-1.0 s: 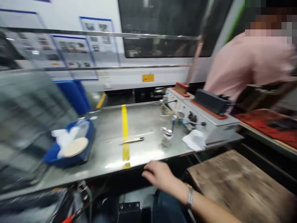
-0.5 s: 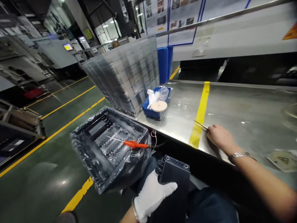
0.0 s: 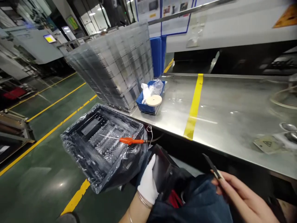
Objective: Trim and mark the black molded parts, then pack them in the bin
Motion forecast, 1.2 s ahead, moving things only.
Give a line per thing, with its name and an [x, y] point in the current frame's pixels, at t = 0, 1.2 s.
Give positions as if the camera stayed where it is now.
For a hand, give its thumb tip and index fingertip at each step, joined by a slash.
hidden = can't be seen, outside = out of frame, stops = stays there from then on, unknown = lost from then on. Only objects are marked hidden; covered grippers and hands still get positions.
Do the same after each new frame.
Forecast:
small trimming knife: [216, 173] outside
black molded plastic housing: [161, 172] [158, 180]
left hand: [158, 159]/[162, 157] [145, 158]/[156, 158]
right hand: [218, 186]/[210, 177] outside

